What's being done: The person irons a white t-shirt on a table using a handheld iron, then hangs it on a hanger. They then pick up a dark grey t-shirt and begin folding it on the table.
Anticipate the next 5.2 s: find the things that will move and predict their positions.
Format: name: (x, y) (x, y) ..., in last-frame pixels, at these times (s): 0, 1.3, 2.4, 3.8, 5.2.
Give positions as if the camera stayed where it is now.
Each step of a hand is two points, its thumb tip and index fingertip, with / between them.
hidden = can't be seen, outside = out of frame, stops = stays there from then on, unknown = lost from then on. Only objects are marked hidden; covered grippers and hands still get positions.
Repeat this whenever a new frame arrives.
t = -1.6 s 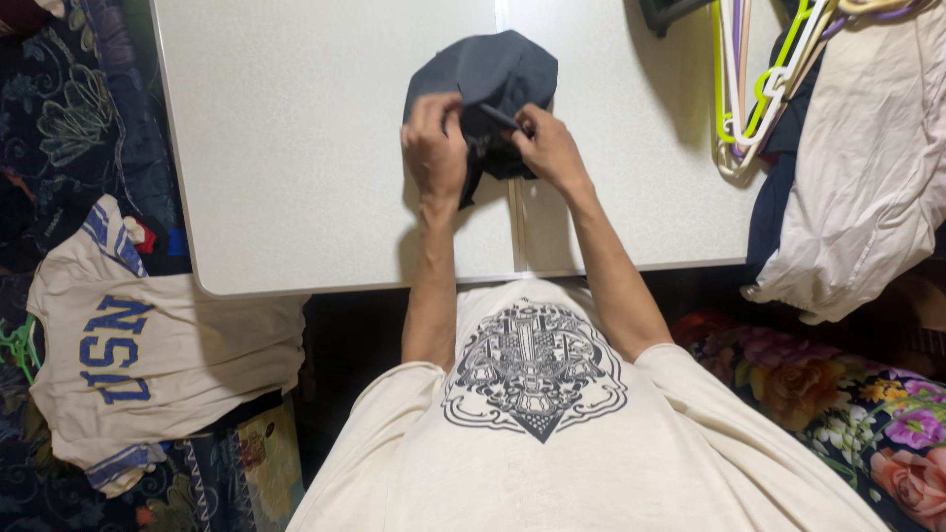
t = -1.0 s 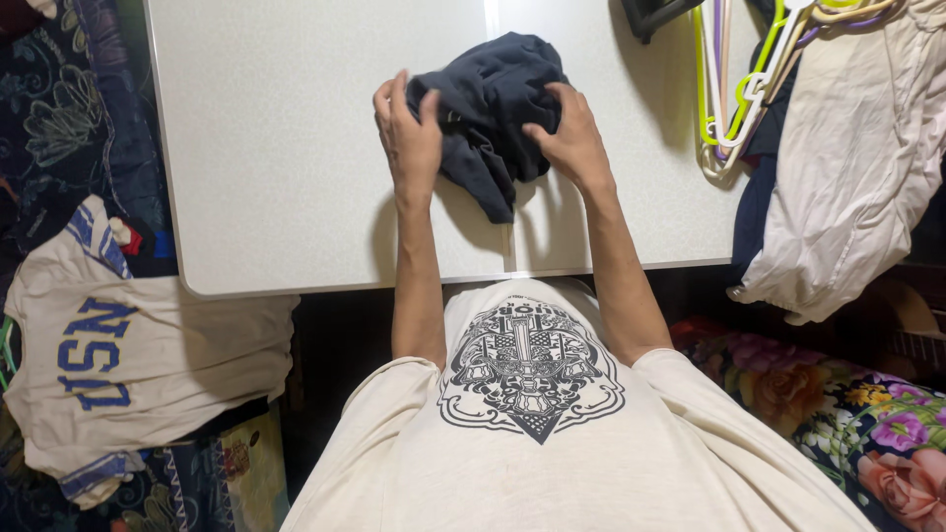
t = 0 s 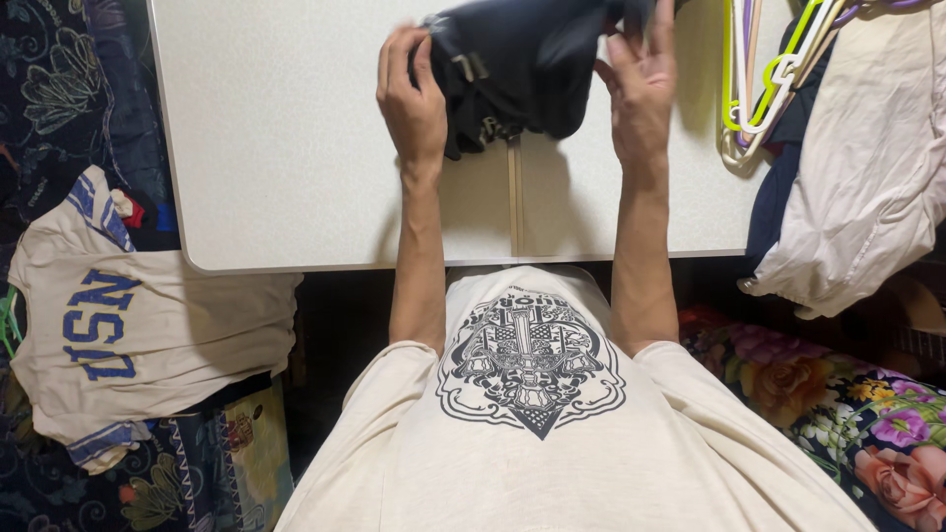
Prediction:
dark grey t-shirt: (517, 62) (514, 88) (512, 74) (479, 80) (472, 47)
left hand: (424, 45)/(425, 34) (485, 104)/(481, 90) (422, 43)/(415, 31) outside (428, 72)/(422, 59)
right hand: (607, 58)/outside (550, 132)/(555, 114) (637, 30)/(635, 20) outside (531, 100)/(589, 82)

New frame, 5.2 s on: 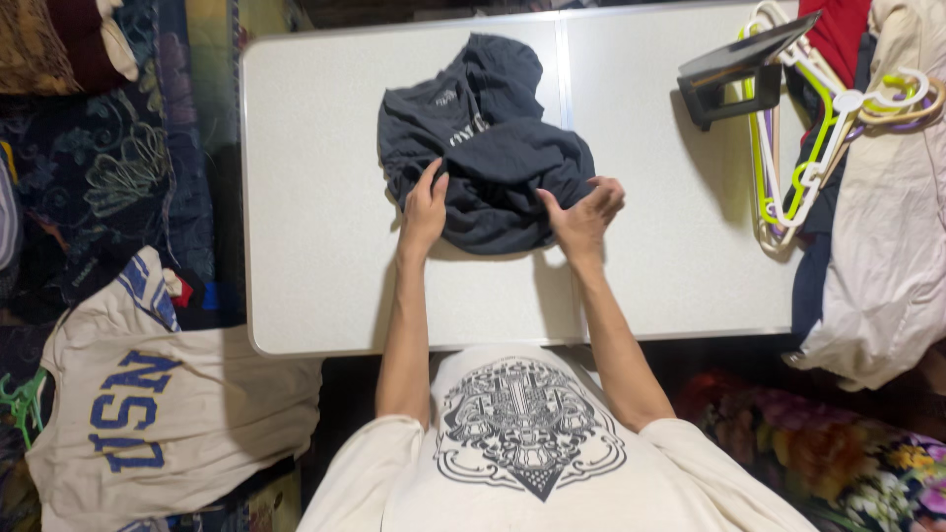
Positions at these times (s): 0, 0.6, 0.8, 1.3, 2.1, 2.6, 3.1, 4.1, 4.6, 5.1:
dark grey t-shirt: (485, 151) (474, 130) (474, 137) (452, 139) (441, 142) (437, 142) (441, 146) (445, 150) (460, 153) (472, 169)
left hand: (444, 175)/(439, 160) (447, 165)/(410, 140) (506, 218)/(496, 204) (472, 189)/(463, 202) (421, 192)/(398, 185) (383, 183)/(375, 185) (453, 218)/(427, 230) (420, 151)/(416, 145) (441, 154)/(446, 149) (443, 196)/(398, 162)
right hand: (540, 195)/(595, 180) (533, 187)/(580, 164) (548, 192)/(558, 192) (557, 177)/(576, 159) (574, 139)/(586, 136) (592, 125)/(597, 117) (562, 155)/(602, 119) (499, 151)/(507, 121) (486, 172)/(480, 170) (611, 183)/(552, 170)

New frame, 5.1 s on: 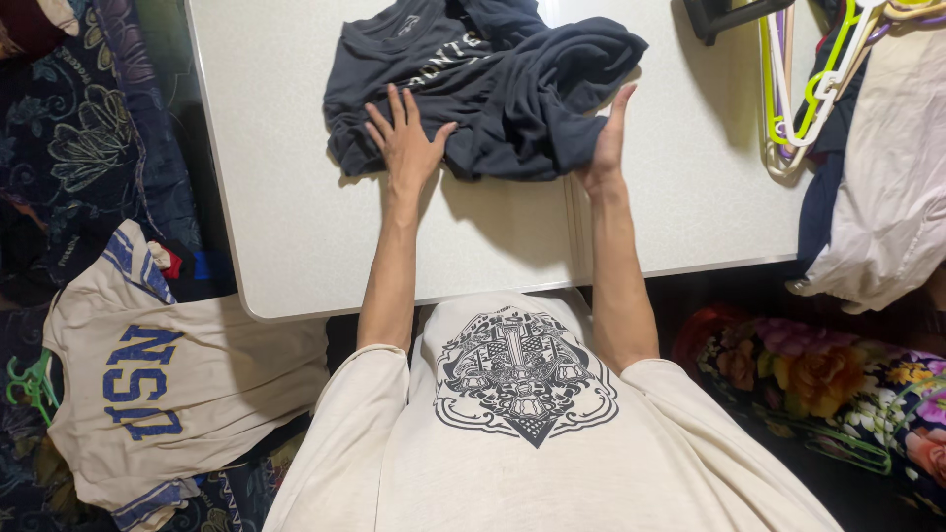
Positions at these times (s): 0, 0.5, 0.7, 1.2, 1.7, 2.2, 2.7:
dark grey t-shirt: (480, 92) (463, 98) (469, 93) (492, 102) (487, 101) (490, 101) (488, 115)
left hand: (452, 128)/(403, 95) (437, 158)/(450, 136) (421, 140)/(436, 126) (462, 192)/(465, 158) (426, 135)/(379, 98) (422, 152)/(373, 134) (412, 128)/(367, 118)
right hand: (631, 87)/(565, 84) (558, 151)/(587, 100) (590, 109)/(586, 101) (649, 127)/(668, 121) (494, 130)/(509, 96) (541, 121)/(535, 108) (509, 97)/(506, 85)

